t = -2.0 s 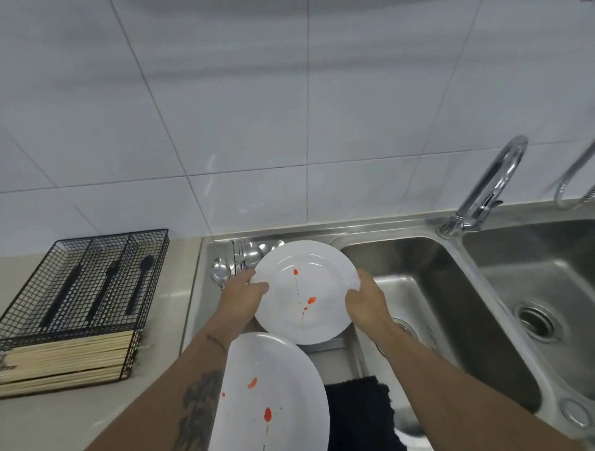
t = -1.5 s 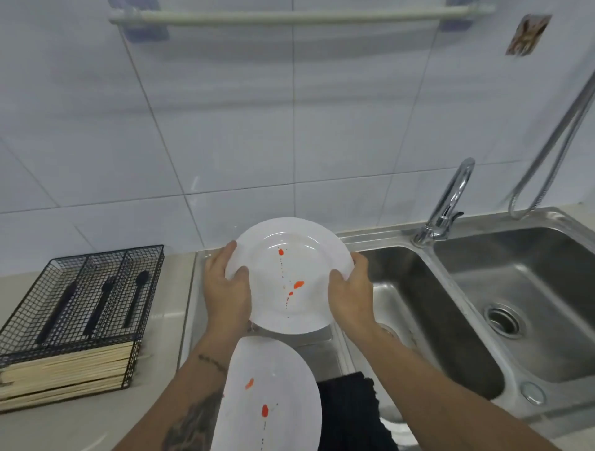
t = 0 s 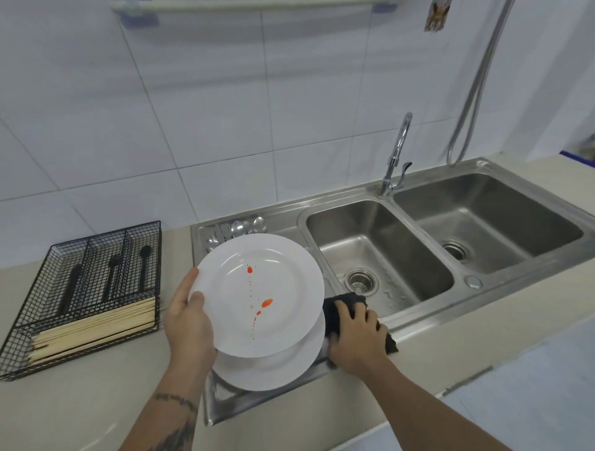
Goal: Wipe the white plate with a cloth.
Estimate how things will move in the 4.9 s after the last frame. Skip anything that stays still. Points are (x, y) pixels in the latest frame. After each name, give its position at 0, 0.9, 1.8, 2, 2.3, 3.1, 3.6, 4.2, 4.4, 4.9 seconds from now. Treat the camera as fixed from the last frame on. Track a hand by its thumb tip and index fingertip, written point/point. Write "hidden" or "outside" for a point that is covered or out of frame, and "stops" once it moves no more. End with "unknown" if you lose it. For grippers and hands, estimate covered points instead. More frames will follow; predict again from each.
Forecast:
white plate: (258, 295) (295, 247) (318, 221) (318, 220) (317, 221) (326, 224) (305, 235) (254, 240) (248, 236) (226, 232)
black cloth: (351, 314) (321, 255) (320, 256) (320, 254) (318, 254) (312, 244) (312, 237) (280, 235) (240, 262) (261, 235)
left hand: (198, 296)/(194, 269) (247, 244)/(251, 221) (289, 195)/(292, 179) (289, 192)/(291, 177) (289, 191)/(293, 177) (283, 197)/(291, 179) (246, 215)/(251, 189) (189, 217)/(191, 191) (185, 217)/(188, 190) (157, 216)/(145, 188)
right hand: (332, 338)/(339, 306) (342, 269)/(331, 242) (342, 261)/(330, 251) (343, 260)/(332, 253) (340, 259)/(329, 256) (326, 252)/(314, 230) (317, 252)/(316, 221) (281, 257)/(271, 223) (236, 272)/(221, 249) (256, 254)/(256, 223)

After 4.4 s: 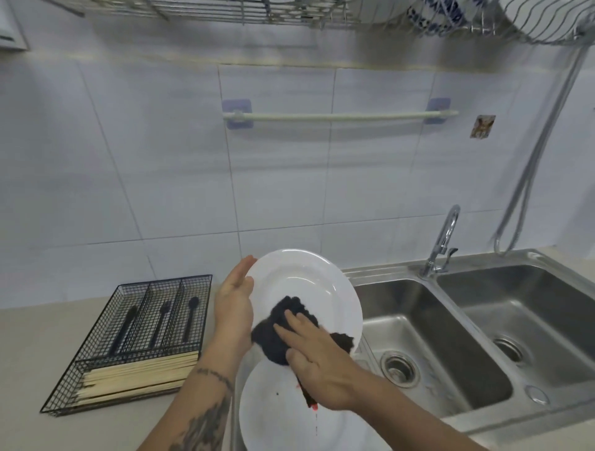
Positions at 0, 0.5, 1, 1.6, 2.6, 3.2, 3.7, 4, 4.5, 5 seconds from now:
white plate: (301, 308) (282, 301) (302, 307) (289, 334) (318, 310) (315, 312) (313, 305) (308, 313) (301, 323) (308, 322)
black cloth: (286, 331) (307, 306) (285, 282) (313, 283) (326, 280) (298, 314) (288, 333) (332, 303) (316, 274) (322, 274)
left hand: (248, 282)/(256, 259) (225, 279)/(222, 253) (245, 275)/(252, 251) (247, 287)/(263, 267) (260, 275)/(272, 255) (261, 276)/(273, 257) (261, 276)/(269, 257) (259, 281)/(269, 262) (258, 282)/(270, 264) (269, 279)/(279, 256)
right hand: (289, 345)/(275, 318) (307, 328)/(307, 296) (275, 305)/(276, 265) (325, 294)/(318, 253) (298, 317)/(300, 279) (291, 330)/(282, 291) (279, 339)/(284, 300) (323, 313)/(336, 278) (319, 277)/(322, 246) (331, 283)/(335, 244)

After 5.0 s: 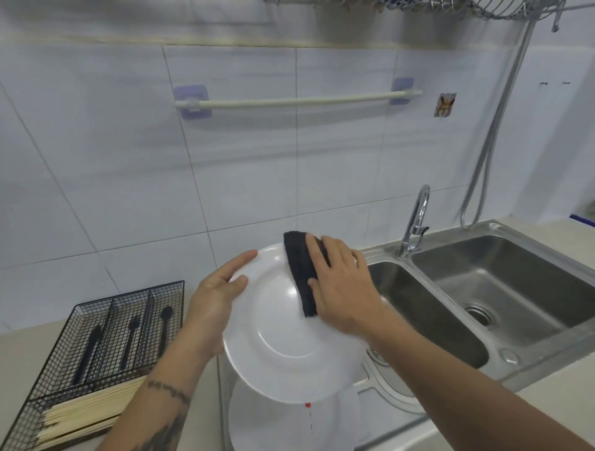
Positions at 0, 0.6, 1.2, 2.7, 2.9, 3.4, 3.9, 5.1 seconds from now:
white plate: (293, 323) (293, 296) (287, 297) (294, 326) (295, 306) (294, 297) (298, 298) (307, 276)
black cloth: (303, 270) (297, 315) (283, 332) (312, 284) (319, 269) (316, 261) (319, 259) (337, 237)
left hand: (247, 281)/(256, 256) (238, 273)/(242, 248) (223, 276)/(228, 256) (258, 269)/(268, 244) (251, 259)/(259, 234) (235, 266)/(234, 239) (243, 258)/(253, 230) (249, 232)/(259, 205)
right hand: (313, 279)/(313, 237) (301, 334)/(293, 291) (278, 379)/(272, 314) (301, 302)/(309, 268) (314, 281)/(326, 233) (305, 275)/(310, 227) (315, 265)/(314, 221) (336, 238)/(334, 193)

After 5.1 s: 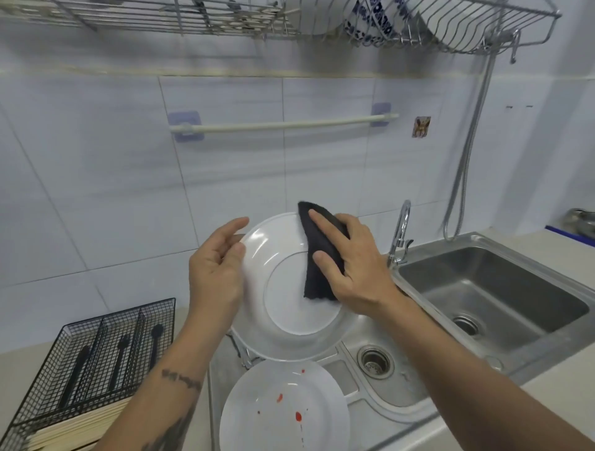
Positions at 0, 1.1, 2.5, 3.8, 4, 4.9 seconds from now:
white plate: (294, 286) (295, 299) (273, 297) (190, 432) outside outside
black cloth: (321, 249) (301, 262) (292, 303) (256, 388) (209, 439) outside
left hand: (239, 247)/(248, 221) (250, 256)/(247, 220) (245, 277)/(253, 257) (102, 450)/(90, 416) outside outside
right hand: (320, 250)/(317, 209) (295, 270)/(298, 230) (296, 299)/(288, 288) (245, 352)/(235, 341) (187, 409)/(171, 394) outside

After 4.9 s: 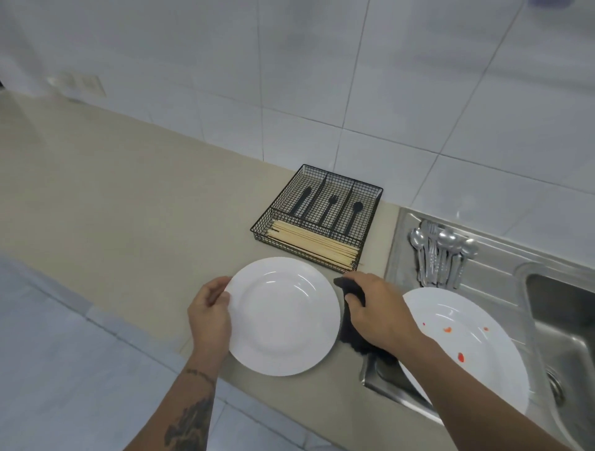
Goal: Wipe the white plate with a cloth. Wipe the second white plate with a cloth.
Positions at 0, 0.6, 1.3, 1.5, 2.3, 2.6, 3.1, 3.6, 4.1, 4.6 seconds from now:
white plate: (282, 316) (294, 275) stops
white plate: (460, 353) (460, 353) (459, 354) (462, 354) (493, 338) (489, 331) (522, 322) outside outside outside
black cloth: (353, 318) (353, 313) (542, 406) (555, 421) (507, 329) (541, 356) (527, 353) (587, 351) outside outside
left hand: (226, 298)/(231, 282) (225, 286)/(232, 270) (406, 333)/(407, 306) (399, 324)/(407, 301) (413, 288)/(425, 267) (424, 293)/(428, 262) (464, 279)/(469, 246) (567, 279)/outside outside outside
right hand: (347, 291)/(339, 274) (349, 289)/(341, 270) (539, 362)/(519, 336) (548, 379)/(529, 352) (512, 354)/(511, 307) (557, 345)/(556, 324) (547, 367)/(543, 334) outside/(583, 342) outside outside

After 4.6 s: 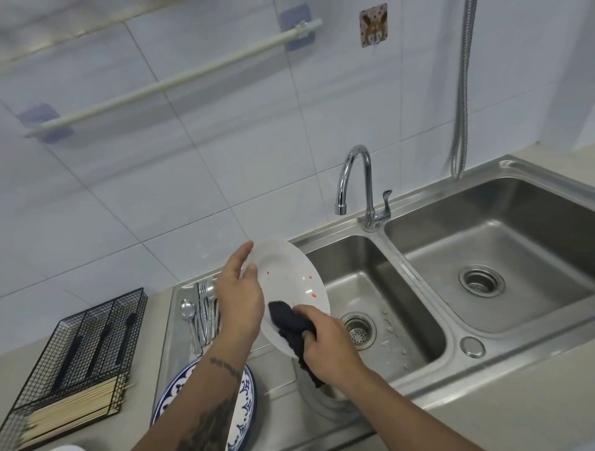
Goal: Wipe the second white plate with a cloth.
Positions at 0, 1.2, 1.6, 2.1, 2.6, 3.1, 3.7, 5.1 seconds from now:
white plate: (284, 297) (177, 339) (117, 362) (123, 362) (87, 375) (92, 394) (111, 412) (122, 342)
black cloth: (294, 330) (208, 308) (185, 359) (181, 353) (193, 296) (192, 307) (177, 303) (188, 338)
left hand: (249, 265)/(251, 241) (153, 306)/(149, 282) (107, 330)/(99, 308) (118, 323)/(107, 303) (99, 321)/(80, 302) (105, 332)/(92, 310) (128, 318)/(134, 296) (110, 300)/(109, 278)
right hand: (311, 332)/(291, 308) (192, 329)/(192, 284) (161, 390)/(189, 330) (164, 382)/(180, 329) (185, 319)/(199, 270) (191, 303)/(182, 264) (188, 334)/(178, 280) (182, 364)/(190, 315)

